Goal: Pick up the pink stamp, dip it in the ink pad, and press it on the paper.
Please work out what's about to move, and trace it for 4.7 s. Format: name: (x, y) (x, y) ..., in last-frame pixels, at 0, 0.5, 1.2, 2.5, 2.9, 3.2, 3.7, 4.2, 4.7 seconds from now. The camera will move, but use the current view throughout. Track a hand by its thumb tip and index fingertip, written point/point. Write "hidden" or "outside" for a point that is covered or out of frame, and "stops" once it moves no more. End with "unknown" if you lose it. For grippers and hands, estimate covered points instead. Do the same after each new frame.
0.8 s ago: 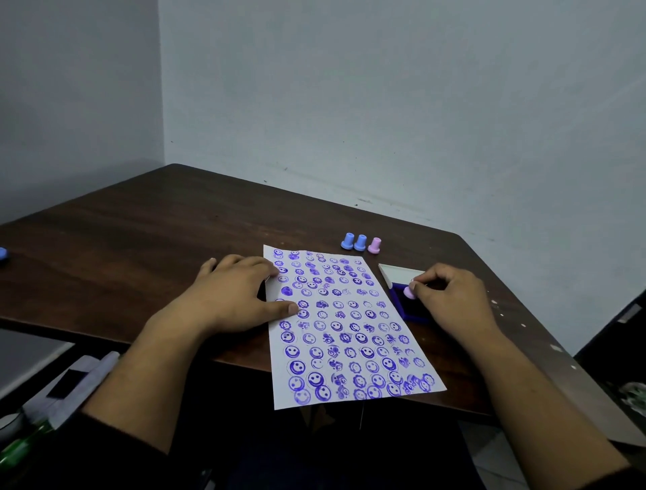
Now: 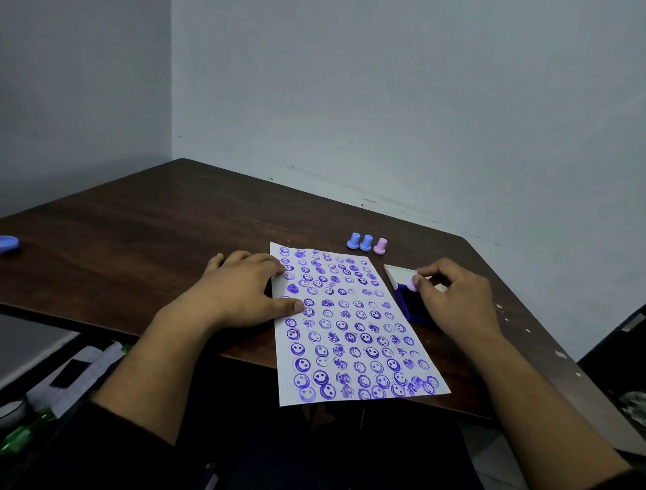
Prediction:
pink stamp: (415, 282) (349, 275) (343, 279) (350, 262) (363, 210) (343, 224) (338, 236) stops
right hand: (414, 280)/(417, 279) (352, 270)/(352, 271) (346, 274)/(345, 275) (358, 262)/(352, 262) (374, 207)/(370, 207) (349, 222)/(345, 222) (347, 231)/(341, 232) (342, 230)/(342, 231) (370, 225)/(367, 218)

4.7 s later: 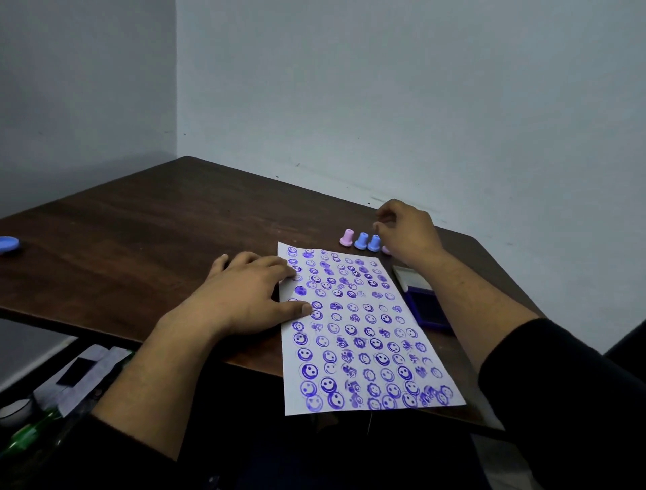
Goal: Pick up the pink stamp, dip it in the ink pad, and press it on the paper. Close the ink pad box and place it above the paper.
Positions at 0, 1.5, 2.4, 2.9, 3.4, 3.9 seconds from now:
purple ink pad box with white lid: hidden (516, 299) (506, 314) (508, 307) (417, 298) (401, 304)
left hand: (312, 304)/(297, 270) (327, 272)/(324, 242) (321, 280)/(328, 265) (322, 279)/(332, 265) (328, 279)/(341, 264) (322, 269)/(337, 265)
right hand: (379, 225)/(376, 218) (451, 260)/(438, 255) (448, 337)/(428, 288) (448, 326)/(431, 276) (371, 320)/(359, 264) (357, 328)/(350, 283)

